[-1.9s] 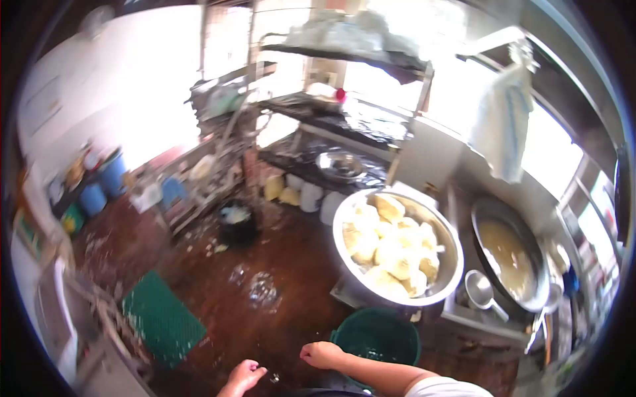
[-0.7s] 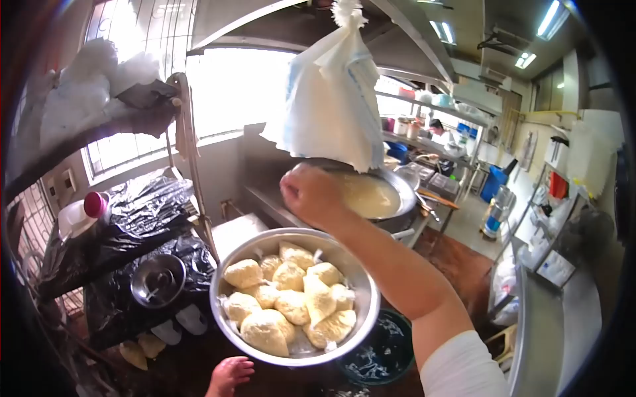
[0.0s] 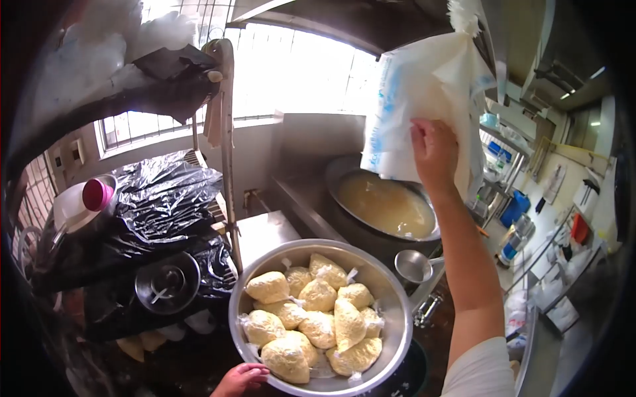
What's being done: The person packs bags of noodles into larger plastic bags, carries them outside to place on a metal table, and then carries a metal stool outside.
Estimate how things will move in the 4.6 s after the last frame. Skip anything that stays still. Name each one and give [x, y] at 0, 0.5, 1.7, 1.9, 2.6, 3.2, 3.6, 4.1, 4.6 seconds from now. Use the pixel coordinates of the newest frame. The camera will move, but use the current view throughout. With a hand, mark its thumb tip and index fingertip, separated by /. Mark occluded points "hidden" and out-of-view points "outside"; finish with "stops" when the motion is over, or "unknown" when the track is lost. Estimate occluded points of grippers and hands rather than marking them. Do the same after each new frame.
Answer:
translucent white plastic carrier bag: hidden [456, 150] [316, 361] [330, 351] [303, 365] [314, 350] [288, 347] [313, 340] [304, 355]
bundle of white plastic bags with blue print: [425, 109] [431, 120] [426, 140] stops
left hand: [257, 370]/[263, 368] [292, 349]/[301, 346] [278, 347]/[302, 342] [284, 342]/[313, 339] [277, 367]/[284, 367] [294, 341]/[298, 344] [272, 350]/[270, 348] [256, 346]/[251, 326] outside/[249, 385]
right hand: [416, 127]/[419, 127] [471, 109]/[456, 114] [333, 370]/[335, 358] [287, 369]/[292, 344] [342, 322]/[323, 328] [313, 358]/[327, 329] [326, 359]/[337, 334] [359, 329]/[368, 315] [370, 333]/[355, 330]

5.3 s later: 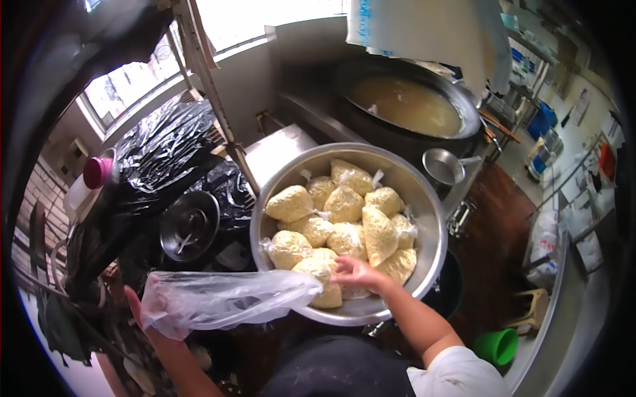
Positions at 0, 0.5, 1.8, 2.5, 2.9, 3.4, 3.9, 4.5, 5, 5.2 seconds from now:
translucent white plastic carrier bag: [229, 300] [235, 297] [300, 289] [331, 278] [335, 290] [353, 286] [387, 264] [344, 262] [328, 280] [338, 276]
tied bag of yellow noodles: [320, 281] [315, 278] [375, 295] [344, 279] [344, 279] [344, 279] [344, 279] hidden hidden hidden
tied bag of yellow noodles: [379, 234] [379, 234] [379, 234] [379, 234] [379, 234] [379, 224] [438, 246] [330, 285] stops
left hand: [142, 293]/[163, 271] [206, 334]/[188, 304] [362, 276]/[378, 270] [265, 274]/[283, 273] [278, 310]/[283, 305] [314, 311]/[321, 311] [360, 246]/[376, 245] [307, 256]/[318, 254] [259, 314]/[257, 320] [285, 318]/[291, 326]
right hand: [333, 279]/[336, 263] [315, 288]/[323, 259] [347, 279]/[333, 273] [416, 262]/[418, 251] [383, 252]/[410, 235] [382, 230]/[379, 227] [441, 237]/[423, 230] [363, 291]/[356, 282] [387, 281]/[377, 257] [382, 273]/[379, 252]

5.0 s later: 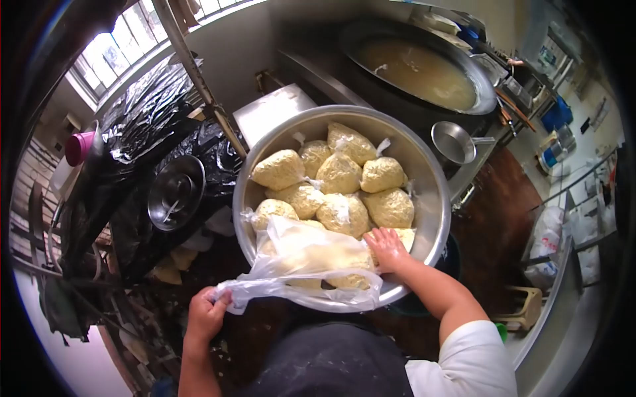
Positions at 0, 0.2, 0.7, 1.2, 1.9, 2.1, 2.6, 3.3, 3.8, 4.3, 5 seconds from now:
translucent white plastic carrier bag: [308, 263] [316, 264] [327, 275] [319, 279] [337, 269] [352, 269] [367, 259] [375, 252] [381, 259] [365, 267] [333, 266]
tied bag of yellow noodles: [397, 241] [397, 241] [389, 252] [396, 250] [357, 246] [357, 246] [357, 246] [357, 246] [357, 246] [357, 246] hidden
tied bag of yellow noodles: [390, 207] [390, 207] [390, 207] [390, 207] [390, 207] [390, 207] [390, 207] [390, 207] [388, 204] [384, 206] [396, 234]
left hand: [230, 296]/[229, 302] [250, 309]/[258, 316] [266, 293]/[271, 267] [265, 279]/[291, 273] [297, 270]/[313, 265] [316, 255]/[332, 254] [336, 311]/[348, 310] [334, 307]/[345, 300] [344, 306]/[348, 293] [322, 312]/[329, 301] [294, 238]/[316, 231]
right hand: [378, 264]/[369, 236] [374, 254]/[372, 230] [382, 252]/[380, 253] [405, 254]/[393, 237] [382, 262]/[401, 239] [400, 247]/[399, 246] [427, 280]/[422, 271] [403, 196]/[399, 205] [400, 201]/[401, 203] [388, 202]/[387, 211] [430, 174]/[433, 194]

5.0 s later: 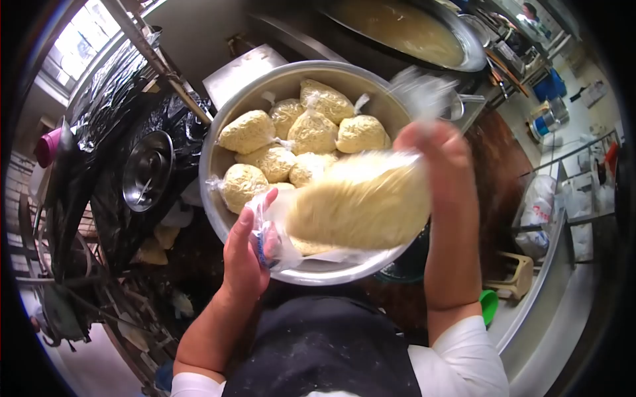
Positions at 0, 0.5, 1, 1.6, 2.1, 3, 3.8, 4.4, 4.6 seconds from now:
translucent white plastic carrier bag: [293, 238] [327, 217] [327, 216] [328, 211] [300, 212] [316, 213] [311, 222] [316, 204] [309, 201]
tied bag of yellow noodles: [358, 201] [326, 208] [327, 198] stops
tied bag of yellow noodles: [362, 135] [362, 135] [362, 135] [362, 135] [356, 138] [364, 137] [317, 230] [333, 232] [323, 221]
left hand: [243, 208]/[274, 198] [263, 231]/[277, 217] [308, 261]/[302, 264] [264, 220]/[275, 207] [287, 236]/[288, 212] [268, 246]/[283, 223] [242, 236]/[287, 214] [235, 212]/[284, 193] [237, 210]/[282, 194]
right hand: [403, 122]/[410, 148] [330, 256]/[321, 231] [331, 251]/[332, 247] [329, 225]/[330, 220] [352, 118]/[365, 114] [381, 131]/[382, 132] [364, 249]/[376, 251] [355, 237]/[357, 226] [336, 166]/[343, 167]

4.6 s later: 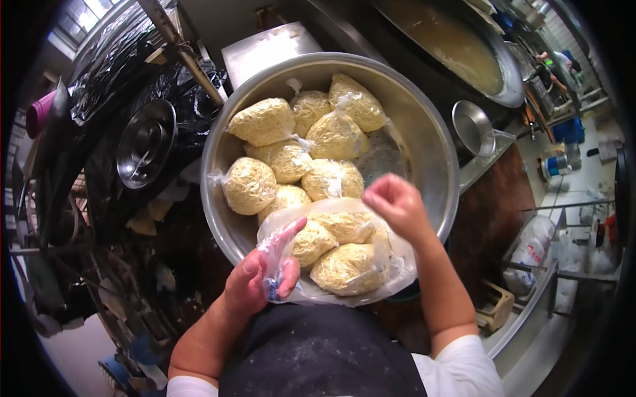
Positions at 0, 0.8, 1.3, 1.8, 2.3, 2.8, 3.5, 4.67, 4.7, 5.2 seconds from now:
translucent white plastic carrier bag: [336, 250] [327, 255] [335, 257] [335, 261] [339, 264] [339, 263] [320, 261] [300, 257] [299, 258] [308, 258]
tied bag of yellow noodles: [348, 269] [348, 269] [338, 278] [346, 271] [339, 280] [344, 274] [341, 280] stops
left hand: [251, 259]/[301, 226] [262, 283]/[306, 247] [305, 263]/[310, 230] [292, 264]/[300, 229] [305, 269]/[312, 233] [298, 264]/[307, 230] [281, 276]/[297, 279] [298, 300]/[315, 268] [300, 301]/[317, 269] [303, 307]/[313, 281]
right hand: [366, 199]/[372, 199] [356, 178]/[357, 177] [336, 275]/[338, 258] [361, 278]/[380, 255] [355, 297]/[369, 282] [367, 265]/[380, 257] [341, 177]/[352, 186] [251, 195]/[255, 169] [241, 195]/[244, 166] [231, 165]/[241, 168]

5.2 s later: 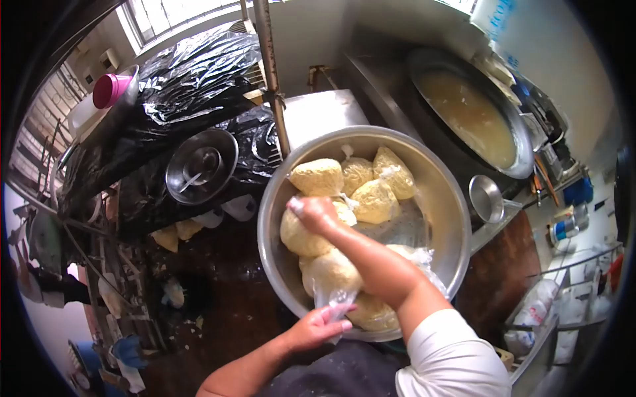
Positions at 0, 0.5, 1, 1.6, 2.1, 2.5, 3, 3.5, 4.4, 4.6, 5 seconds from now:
translucent white plastic carrier bag: [356, 288] [360, 295] [340, 299] [338, 284] [334, 284] [343, 285] [367, 280] [358, 273] [372, 265] [370, 276] [376, 267]
tied bag of yellow noodles: [304, 231] [421, 278] hidden hidden hidden hidden hidden hidden hidden hidden hidden
tied bag of yellow noodles: [319, 250] [319, 250] [319, 250] [315, 251] [314, 248] [319, 193] [367, 285] [359, 270] hidden hidden hidden
tied bag of yellow noodles: [375, 200] [375, 200] [375, 200] [375, 200] [375, 200] [375, 200] [375, 200] [375, 200] [415, 172] [422, 224] [394, 258]
left hand: [348, 326]/[355, 307] [327, 274]/[356, 264] [344, 309]/[359, 292] [351, 327]/[367, 317] [338, 330]/[359, 316] [328, 302]/[347, 284] [338, 253]/[357, 242] [339, 280]/[355, 263] [348, 251]/[374, 246] [342, 256]/[363, 233] [373, 299]/[380, 263]
right hand: [295, 207]/[301, 211] [485, 229]/[469, 258] [308, 252]/[319, 243] [314, 259]/[332, 252] [316, 247]/[322, 248] [348, 182]/[349, 192] [356, 250]/[359, 245] [390, 209]/[395, 204] [450, 169]/[444, 178] [485, 228]/[474, 237] [414, 288]/[414, 291]

